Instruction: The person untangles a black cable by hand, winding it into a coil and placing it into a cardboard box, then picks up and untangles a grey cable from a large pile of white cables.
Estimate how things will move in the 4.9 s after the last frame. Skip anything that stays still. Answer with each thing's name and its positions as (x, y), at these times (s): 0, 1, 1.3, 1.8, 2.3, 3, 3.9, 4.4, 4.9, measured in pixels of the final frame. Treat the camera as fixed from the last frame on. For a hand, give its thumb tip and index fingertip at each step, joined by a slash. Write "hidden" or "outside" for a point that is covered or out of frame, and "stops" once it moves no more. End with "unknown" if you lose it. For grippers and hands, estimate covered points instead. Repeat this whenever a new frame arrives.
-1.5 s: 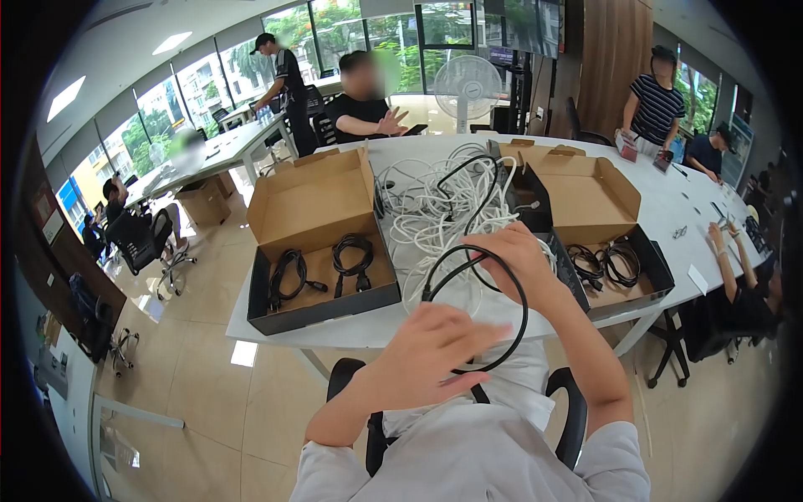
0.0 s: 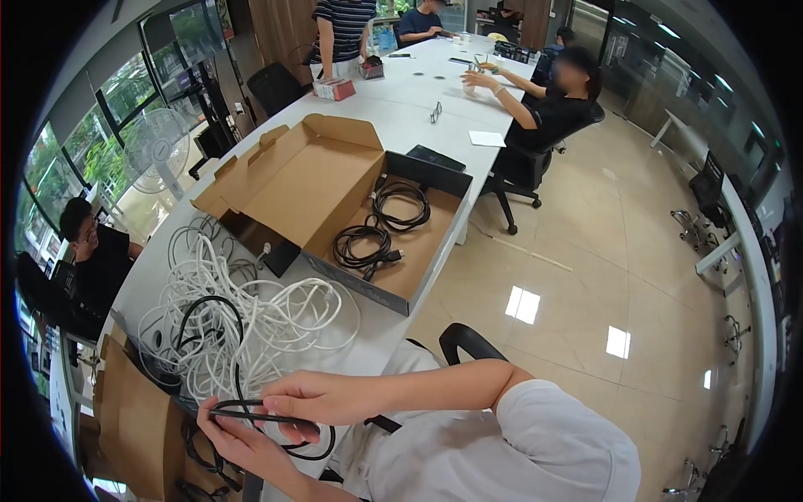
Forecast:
black cable: (257, 409) (220, 383) (198, 402) (213, 403) (250, 402) (258, 447) (214, 448) (255, 429) (280, 473)
left hand: (213, 419)/(211, 402) (254, 461)/(272, 451) (264, 456)/(263, 466) (188, 451)/(182, 439) (210, 417)/(235, 405) (247, 462)/(246, 458) (205, 486)/(232, 491) (259, 484)/(269, 460) (253, 501)/(288, 491)
right hand: (267, 399)/(268, 425) (238, 331)/(251, 373) (220, 342)/(233, 387) (242, 330)/(260, 368) (267, 358)/(280, 385) (223, 380)/(205, 370) (206, 387)/(206, 408) (244, 365)/(244, 382) (284, 435)/(275, 445)

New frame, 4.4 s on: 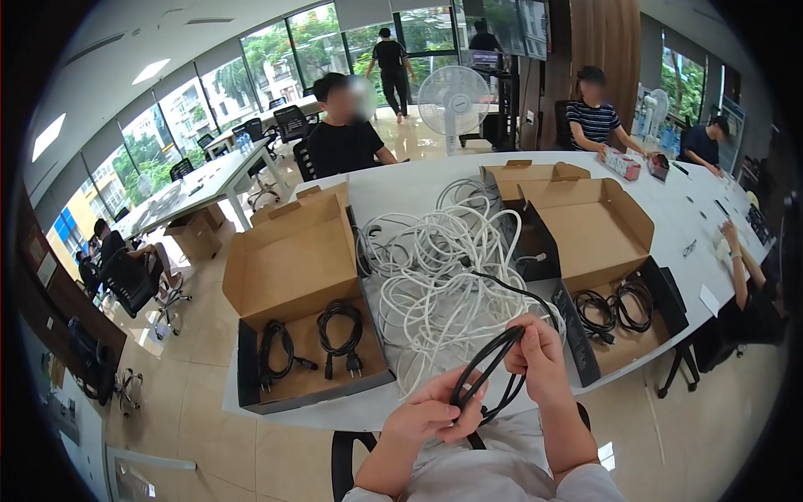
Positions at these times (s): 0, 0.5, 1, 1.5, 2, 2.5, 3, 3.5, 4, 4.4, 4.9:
black cable: (492, 370) (489, 413) (509, 469) (524, 379) (504, 362) (435, 452) (449, 420) (424, 412) (395, 387) (386, 352) (433, 347)
left hand: (452, 407)/(479, 398) (427, 414)/(446, 427) (493, 443)/(508, 433) (536, 460)/(547, 440) (464, 419)/(478, 427) (350, 411)/(429, 416) (405, 417)/(424, 405) (366, 407)/(380, 391) (330, 382)/(354, 403) (330, 363)/(354, 378) (404, 381)/(418, 388)
right hand: (531, 326)/(505, 334) (545, 391)/(524, 393) (606, 437)/(580, 427) (595, 365)/(579, 377) (586, 353)/(569, 354) (487, 482)/(478, 480) (504, 434)/(494, 428) (494, 409)/(501, 384) (510, 347)/(482, 350) (457, 351)/(448, 343) (446, 360)/(449, 324)

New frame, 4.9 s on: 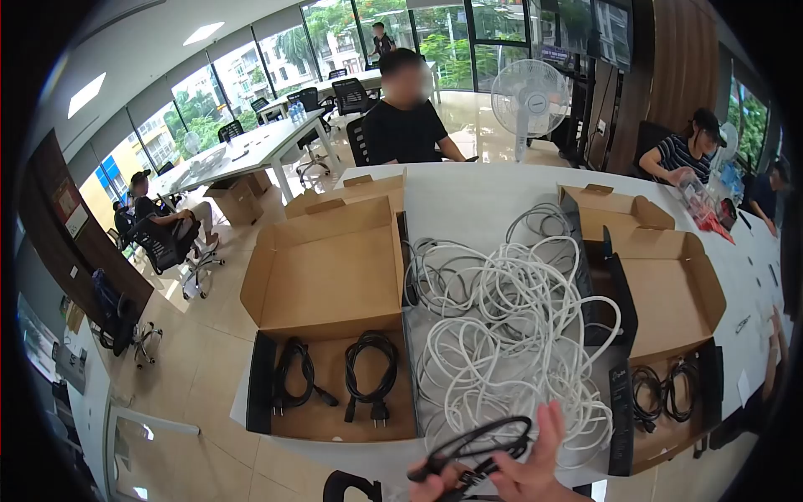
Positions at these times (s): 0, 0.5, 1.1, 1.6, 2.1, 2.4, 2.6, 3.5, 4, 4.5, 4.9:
black cable: (477, 452) (519, 464) (519, 477) (474, 489) (471, 477) (480, 474) (492, 481) (493, 493) (441, 488) (481, 473) (557, 478)
left hand: (434, 478)/(447, 479) (482, 497)/(497, 482) outside/(496, 494) outside (400, 465)/(429, 486) (413, 455)/(441, 477) (429, 458)/(455, 479) outside/(470, 491) outside/(424, 487) (478, 477)/(468, 471) outside/(547, 478)
right hand: (489, 475)/(506, 447) (533, 455)/(552, 423) (549, 464)/(550, 443) (529, 489)/(519, 447) (516, 460)/(513, 447) (528, 465)/(516, 461) (538, 496)/(536, 480) (518, 499)/(520, 475) outside/(461, 468) (492, 479)/(502, 453) (567, 462)/(589, 446)

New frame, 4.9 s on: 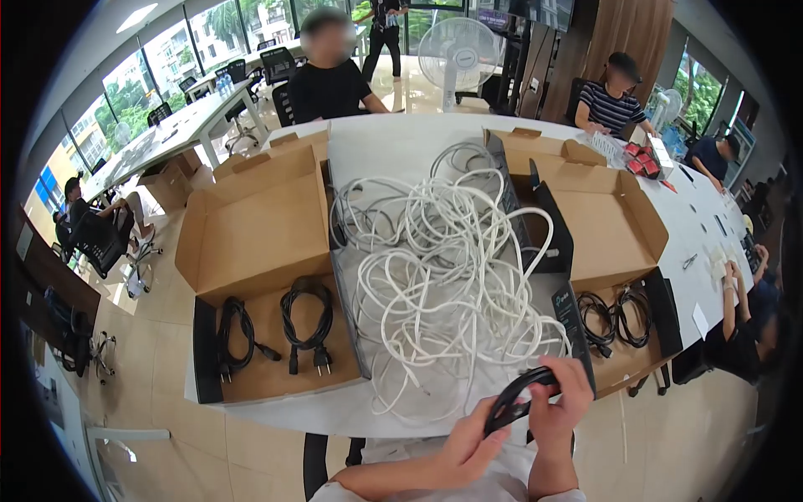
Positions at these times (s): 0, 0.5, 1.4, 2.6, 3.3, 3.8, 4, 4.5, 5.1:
black cable: (517, 398) (483, 438) (617, 298) (647, 323) hidden hidden hidden hidden hidden
left hand: (501, 434)/(506, 401) (470, 449)/(482, 417) (408, 407)/(407, 386) (535, 427)/(559, 407) (448, 380)/(430, 332) (449, 385)/(437, 331) (449, 387)/(438, 334) (446, 390)/(438, 341) (449, 393)/(442, 343)
right hand: (524, 379)/(543, 359) (512, 443)/(521, 394) (597, 341)/(608, 330) (640, 357)/(655, 335) (581, 273)/(582, 264) (485, 148)/(493, 130) (473, 158)/(477, 129) (472, 158)/(470, 142) (466, 180)/(472, 176)

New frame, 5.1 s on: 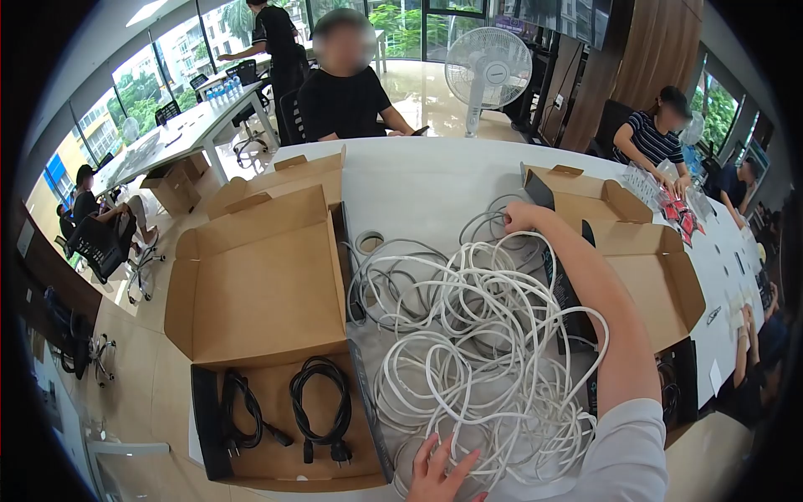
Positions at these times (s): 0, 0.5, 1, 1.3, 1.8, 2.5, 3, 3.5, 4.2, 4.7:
grey cable: (499, 222) (511, 176) (591, 32) (589, 67) (483, 163) (636, 98) hidden (722, 187) (475, 270) (583, 173)
left hand: (479, 499)/(477, 458) (480, 495)/(476, 461) (470, 489)/(469, 464) (467, 492)/(468, 466) outside (478, 333)/(487, 283) (507, 316)/(487, 278) (352, 158)/(353, 165) (514, 403)/(549, 412) (474, 364)/(462, 296)
right hand: (504, 232)/(511, 227) (521, 171)/(521, 174) (613, 23)/(604, 21) (610, 24)/(601, 26) (484, 208)/(482, 166) (690, 83)/(661, 97) unknown

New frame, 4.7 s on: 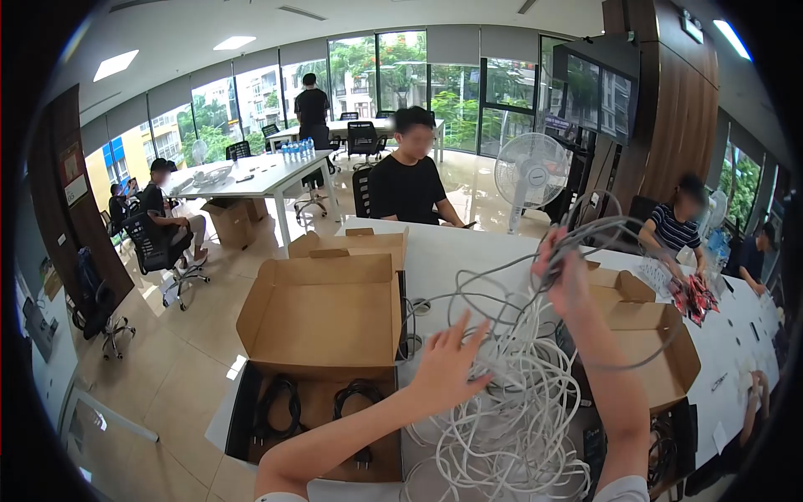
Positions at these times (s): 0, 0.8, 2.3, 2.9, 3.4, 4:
grey cable: (575, 257) (693, 218) (707, 366) (581, 389) (705, 265) (708, 338)
left hand: (488, 378)/(485, 328) (431, 395)/(451, 380) (720, 352)/(739, 341) (580, 427)/(612, 421) (500, 415)/(510, 375) (518, 360)/(504, 331)
right hand: (561, 232)/(551, 235) (720, 182)/(721, 194) (655, 338)/(638, 345) (502, 357)/(488, 361) (729, 238)/(721, 243) (725, 301)/(719, 309)

